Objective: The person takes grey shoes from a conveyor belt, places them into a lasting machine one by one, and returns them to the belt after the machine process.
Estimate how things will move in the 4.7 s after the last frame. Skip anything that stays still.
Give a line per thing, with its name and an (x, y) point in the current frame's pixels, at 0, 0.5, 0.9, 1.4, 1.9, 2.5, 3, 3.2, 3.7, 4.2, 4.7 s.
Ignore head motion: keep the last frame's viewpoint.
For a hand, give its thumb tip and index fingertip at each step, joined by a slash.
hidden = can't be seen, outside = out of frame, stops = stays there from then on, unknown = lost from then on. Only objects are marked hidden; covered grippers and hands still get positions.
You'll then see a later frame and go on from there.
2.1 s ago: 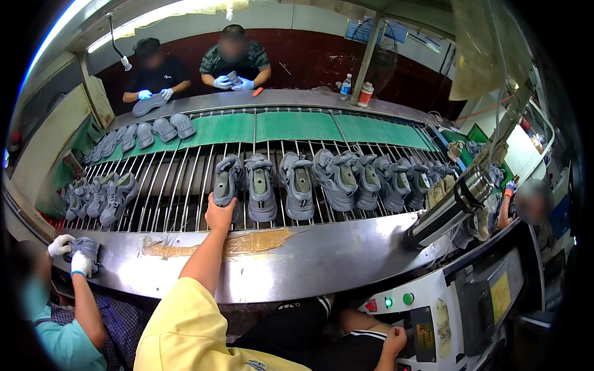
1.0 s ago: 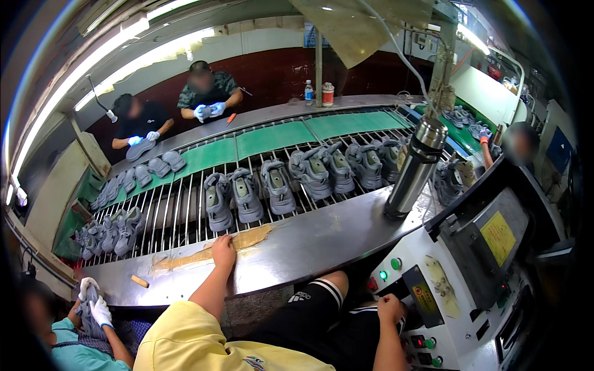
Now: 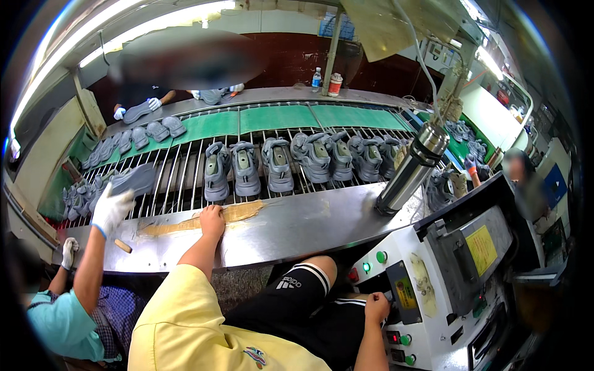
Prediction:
grey sneaker: (133, 182) (133, 182) (133, 182) (133, 182) (174, 165) (188, 258) (450, 330) (465, 359) (501, 346) (493, 344) (498, 338)
left hand: (220, 212)/(221, 210) (217, 219)/(218, 215) (215, 222)/(216, 214) (174, 187)/(172, 177) (178, 186)/(171, 170) (165, 273)/(197, 261) (337, 287)/(335, 294) (310, 289)/(305, 294) (306, 288)/(302, 293) (313, 290)/(308, 290) (311, 290)/(306, 290)
right hand: (371, 295)/(372, 296) (364, 294)/(365, 296) (363, 299)/(366, 297) (363, 336)/(371, 328) (361, 356)/(364, 354) (325, 308)/(329, 294) (444, 350)/(448, 321) outside/(469, 364) (514, 333)/(522, 332) (506, 332)/(512, 332) (509, 321)/(519, 318)

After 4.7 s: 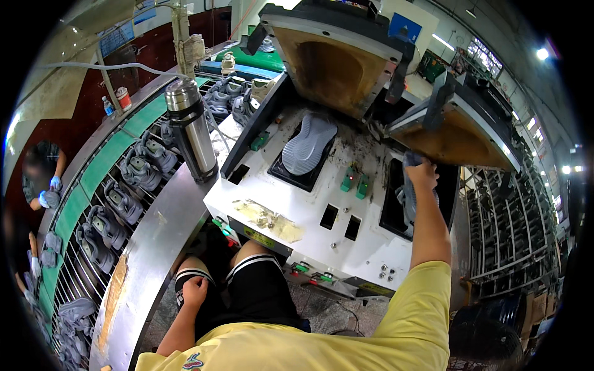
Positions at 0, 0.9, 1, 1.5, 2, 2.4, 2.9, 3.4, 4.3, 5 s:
grey sneaker: (309, 144) (309, 144) (309, 144) (309, 144) (309, 144) (306, 143) (321, 144) (315, 174) (119, 306) (119, 310)
grey sneaker: hidden hidden hidden hidden hidden hidden (53, 260) (53, 260) (53, 260) (69, 248)
left hand: (205, 280)/(203, 282) (279, 282)/(276, 284) (301, 293)/(298, 292) (320, 292)/(319, 292) (293, 279)/(293, 282) (163, 283)/(165, 290) (163, 290)/(163, 297) (170, 282)/(170, 283) (126, 310)/(110, 305) (76, 242)/(71, 253)
right hand: (410, 169)/(423, 159) (412, 239)/(417, 234) (414, 278)/(414, 278) (400, 311)/(394, 316) (349, 296)/(351, 296) (306, 149)/(326, 134) (310, 128)/(341, 121) (327, 189)/(334, 174) (143, 317)/(133, 302) (145, 280)/(145, 277)

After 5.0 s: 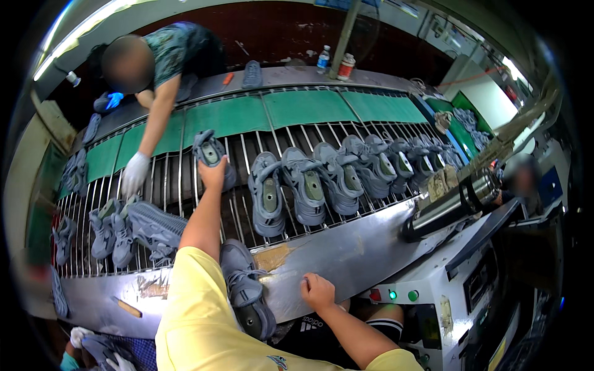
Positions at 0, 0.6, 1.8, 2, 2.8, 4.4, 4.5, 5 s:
grey sneaker: (246, 289) (246, 289) (246, 289) (242, 292) (248, 270) (262, 210) stops
grey sneaker: (213, 160) (193, 193) (491, 293) (488, 286) (489, 292) hidden hidden hidden
grey sneaker: (158, 230) (158, 230) (158, 230) (158, 230) (158, 230) (180, 235) (204, 269) (326, 303)
left hand: (223, 158)/(200, 158) (171, 202)/(179, 195) (246, 321)/(217, 302) (252, 331)/(214, 308) (268, 301)/(234, 283) (175, 234)/(157, 212) (171, 273)/(150, 239) (295, 247)/(295, 241)
right hand: (304, 281)/(305, 278) (297, 279)/(302, 273) (500, 286)/(507, 282) (496, 269)/(503, 271) (411, 304)/(421, 282) (348, 335)/(349, 332) (334, 306)/(324, 302) (371, 300)/(364, 300)

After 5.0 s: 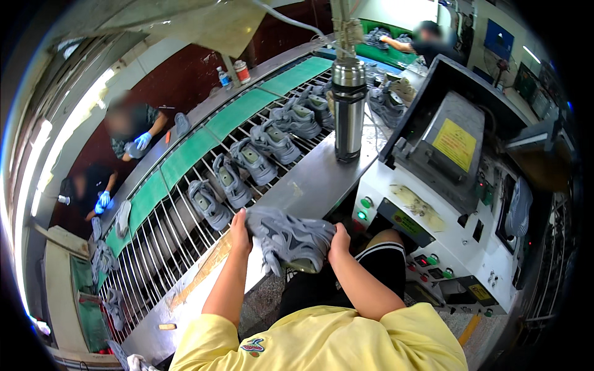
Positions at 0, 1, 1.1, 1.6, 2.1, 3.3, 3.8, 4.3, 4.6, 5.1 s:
grey sneaker: (518, 209) (524, 215) (522, 213) (533, 229) (478, 256) (187, 215) (203, 211) stops
grey sneaker: (290, 239) (302, 198) (299, 199) (297, 200) (285, 213) (299, 206) (358, 265) (525, 273) (537, 218) (531, 220)
left hand: (244, 208)/(247, 206) (287, 195)/(274, 183) (286, 196)/(274, 184) (294, 204)/(280, 193) (370, 290)/(365, 253) (209, 223)/(191, 225) (243, 240)/(240, 239) (278, 238)/(278, 238) (277, 240)/(277, 241) (329, 248)/(330, 248)
right hand: (336, 222)/(330, 225) (522, 201)/(538, 197) (519, 202)/(535, 200) (530, 231)/(544, 244) (481, 265)/(477, 248) (311, 194)/(307, 187) (381, 265)/(384, 239) (521, 285)/(536, 270) (538, 213)/(549, 211) (520, 217)/(529, 219)

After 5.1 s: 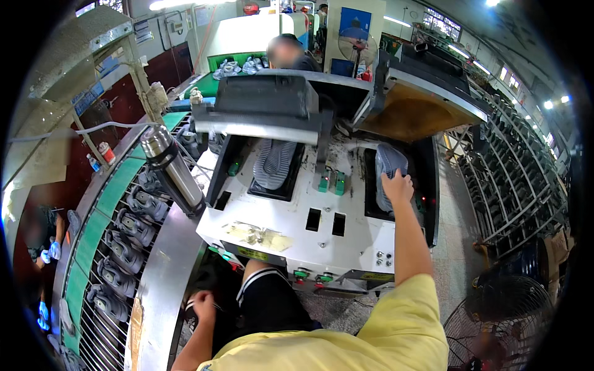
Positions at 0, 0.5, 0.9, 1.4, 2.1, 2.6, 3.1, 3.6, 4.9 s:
grey sneaker: (275, 162) (275, 162) (275, 162) (283, 157) (293, 166) (137, 304) outside (125, 356) (111, 329)
left hand: (209, 297)/(210, 296) (333, 284)/(328, 287) (225, 288)/(226, 295) (175, 326)/(173, 327) (176, 320)/(176, 321) (149, 338)/(160, 308) outside (147, 358)/(129, 361) (127, 333)/(112, 334)
right hand: (384, 177)/(399, 171) (418, 281)/(412, 284) (301, 296)/(301, 291) (270, 148)/(290, 132) (293, 180)/(323, 162) (167, 312)/(154, 283) outside outside outside/(94, 365)

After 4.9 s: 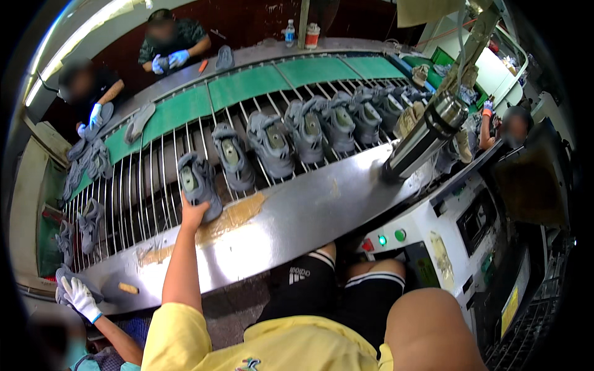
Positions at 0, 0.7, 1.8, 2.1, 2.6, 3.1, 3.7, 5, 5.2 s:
grey sneaker: (199, 185) (213, 180) (249, 142) (248, 143) (259, 143) stops
grey sneaker: hidden hidden hidden (282, 129) (282, 129) (222, 126) (222, 105) (478, 238) (492, 224)
left hand: (210, 202)/(188, 185) (220, 196)/(204, 182) (251, 165)/(233, 151) (252, 175)/(234, 162) (250, 183)/(241, 174) (211, 161)/(204, 167) (180, 148)/(185, 150) (392, 218)/(382, 219) (324, 208)/(318, 212)
right hand: outside outside/(400, 357) (508, 282)/(498, 261) (514, 290)/(504, 271) (518, 279)/(510, 263) (485, 211)/(483, 205) (401, 229)/(403, 229) (486, 256)/(480, 235) (507, 230)/(512, 226)

